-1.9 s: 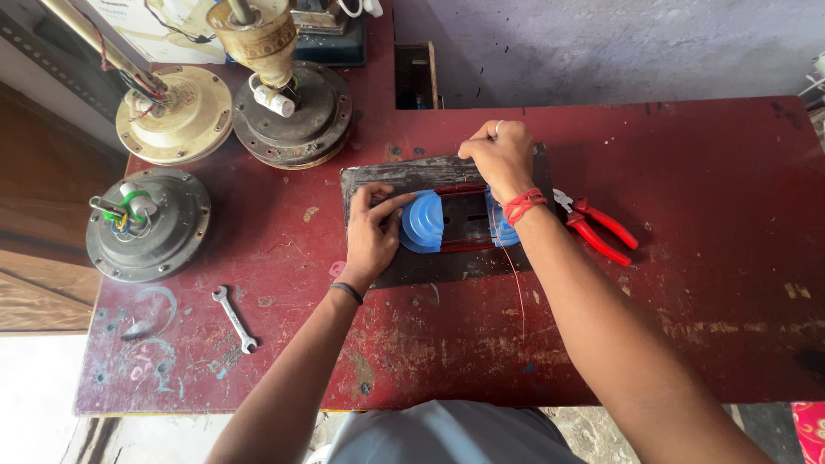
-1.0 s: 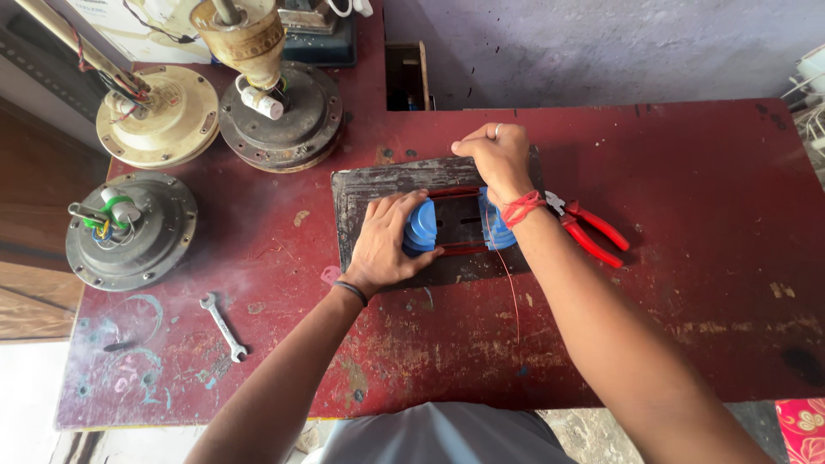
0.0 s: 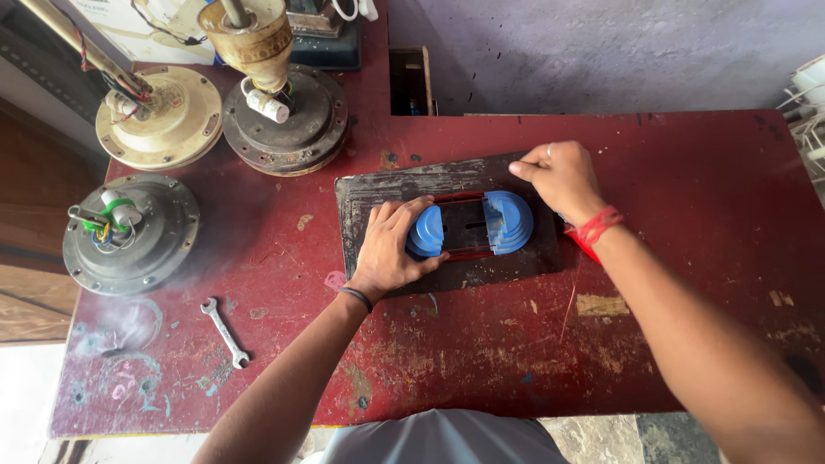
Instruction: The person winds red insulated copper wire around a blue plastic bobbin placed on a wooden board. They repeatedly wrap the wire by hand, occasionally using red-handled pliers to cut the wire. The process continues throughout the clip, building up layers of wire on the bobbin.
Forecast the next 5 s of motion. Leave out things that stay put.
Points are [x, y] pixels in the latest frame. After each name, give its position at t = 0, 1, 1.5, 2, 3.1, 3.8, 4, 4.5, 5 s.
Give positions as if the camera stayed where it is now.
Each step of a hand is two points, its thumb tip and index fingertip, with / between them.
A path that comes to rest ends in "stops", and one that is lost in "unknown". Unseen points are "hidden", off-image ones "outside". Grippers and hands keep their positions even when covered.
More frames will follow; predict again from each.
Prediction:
thin red copper wire: [572, 294] [529, 218] [532, 225] [532, 240] [453, 261] [444, 290] [451, 291] [448, 272] [460, 254]
left hand: [444, 257]/[428, 199] [450, 252]/[426, 198] [449, 255]/[425, 200] [447, 255]/[430, 199] [420, 284]/[444, 263] [432, 295]/[432, 277] [435, 278]/[424, 277] [421, 263]/[407, 259] [409, 255]/[398, 229]
right hand: [515, 165]/[523, 161] [524, 199]/[522, 198] [528, 211]/[530, 220] [535, 234]/[535, 240] [443, 283]/[449, 262] [440, 303]/[439, 286] [449, 306]/[445, 290] [480, 288]/[472, 289] [529, 267]/[518, 281]

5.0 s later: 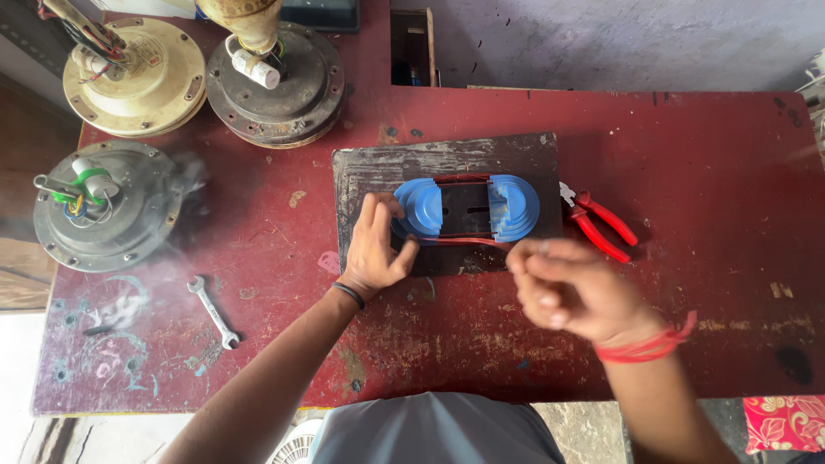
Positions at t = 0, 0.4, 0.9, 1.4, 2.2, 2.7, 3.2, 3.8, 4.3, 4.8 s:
thin red copper wire: [464, 241] [463, 196] [450, 159] [537, 257] [548, 284] [529, 210] [528, 208] [528, 206] [533, 212] [529, 233]
left hand: [409, 240]/[398, 212] [401, 234]/[397, 222] [388, 232]/[394, 209] [388, 212]/[379, 202] [391, 207]/[389, 202] [454, 255]/[431, 178] [451, 243]/[427, 183] stops
right hand: [540, 258]/[527, 273] [547, 172]/[533, 182] [491, 130]/[483, 141] [490, 126]/[494, 123] [518, 154]/[522, 157] [530, 171]/[535, 174] [534, 177]/[535, 184] [533, 180]/[534, 185] [536, 198]/[534, 196] [535, 238]/[536, 226]

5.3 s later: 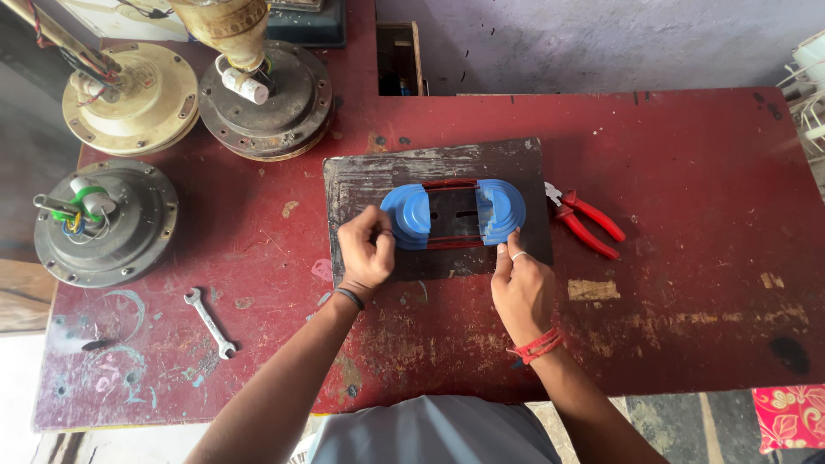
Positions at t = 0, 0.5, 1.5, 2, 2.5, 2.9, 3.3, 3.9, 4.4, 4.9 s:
thin red copper wire: [464, 241] [451, 244] [394, 275] [437, 255] [444, 205] [422, 162] [551, 343] [552, 354] [554, 364] [543, 304]
left hand: [383, 231]/[383, 230] [391, 247]/[388, 239] [383, 273]/[402, 268] [403, 244]/[401, 253] [391, 225]/[397, 246] [391, 223]/[398, 244] [383, 214]/[394, 236] [382, 212]/[392, 233] [387, 206]/[384, 225] [387, 206]/[386, 227]
right hand: [504, 246]/[513, 224] [448, 264]/[456, 245] [388, 292]/[393, 272] [483, 276]/[470, 284] [496, 198]/[487, 202] [463, 130]/[465, 130] [481, 150]/[484, 145] [481, 158]/[487, 155] [484, 173]/[487, 170] [479, 171]/[484, 170]

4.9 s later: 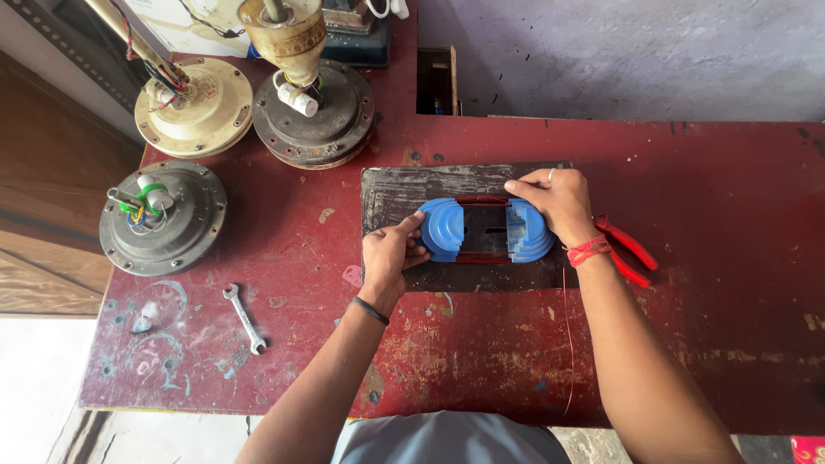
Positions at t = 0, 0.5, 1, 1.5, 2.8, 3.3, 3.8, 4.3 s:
thin red copper wire: [567, 322] [565, 291] [560, 293] [555, 233] [489, 258] [456, 264] [438, 289] [476, 264]
left hand: [418, 215]/[415, 235] [419, 214]/[408, 229] [439, 251]/[454, 200] [470, 260]/[452, 204] [413, 255]/[413, 250] [420, 271]/[439, 256] [428, 288]/[435, 283] [440, 269]/[432, 264]
right hand: [510, 187]/[515, 186] [532, 192]/[538, 193] [542, 194]/[547, 198] [552, 203]/[552, 204] [519, 267]/[523, 263] [437, 300]/[446, 271] [444, 297]/[430, 285] [524, 280]/[510, 286]

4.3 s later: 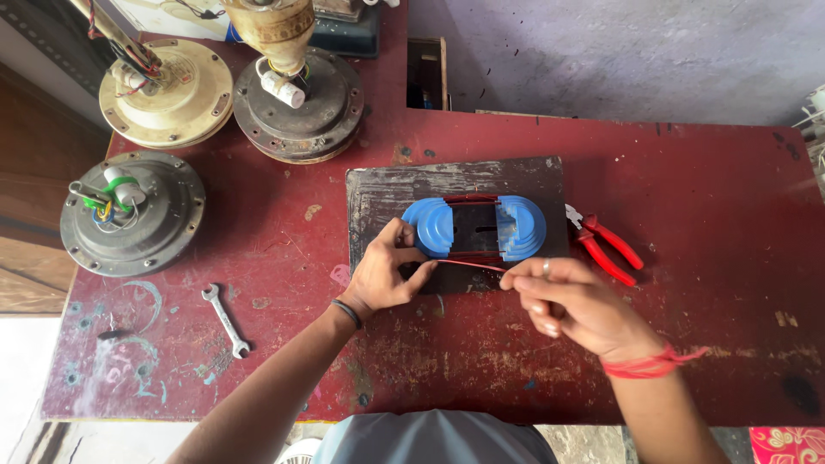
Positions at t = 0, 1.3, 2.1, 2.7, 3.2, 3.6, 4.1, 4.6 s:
thin red copper wire: [469, 264] [548, 271] [548, 240] [533, 257] [491, 260] [471, 259] [442, 286] [457, 300]
left hand: [432, 269]/[424, 264] [407, 230]/[397, 237] [415, 249]/[410, 226] [426, 258]/[412, 222] [426, 255]/[409, 241] [417, 267]/[422, 258] [426, 291]/[458, 269] [447, 287]/[443, 278]
right hand: [519, 281]/[504, 287] [479, 177]/[494, 175] [553, 231]/[557, 232] [529, 256]/[541, 236] [499, 268]/[512, 252] [464, 278]/[478, 259] [430, 297]/[434, 289] [454, 320]/[456, 289]

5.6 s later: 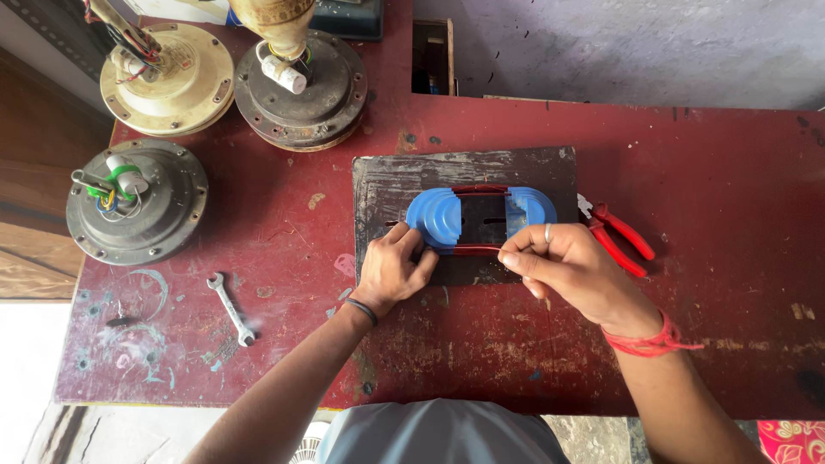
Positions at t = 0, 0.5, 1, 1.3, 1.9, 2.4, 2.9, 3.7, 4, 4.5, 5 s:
thin red copper wire: [472, 247] [443, 216] [552, 266] [578, 308] [555, 233] [518, 257] [471, 254] [449, 299] [461, 282] [434, 209] [543, 264]
left hand: [429, 250]/[416, 251] [416, 239]/[407, 226] [408, 226]/[398, 222] [418, 241]/[412, 205] [462, 259]/[429, 196] [447, 256]/[426, 203] [418, 269]/[436, 251] [449, 275]/[445, 269] [435, 258]/[419, 265] [418, 245]/[407, 247] [413, 234]/[402, 241]
right hand: [511, 259]/[505, 267] [477, 209]/[474, 213] [471, 157]/[479, 151] [513, 178]/[524, 174] [559, 228]/[558, 217] [524, 264]/[528, 254] [466, 280]/[475, 257] [446, 328]/[440, 294] [503, 309]/[495, 314] [464, 195]/[464, 193] [448, 157]/[473, 152]

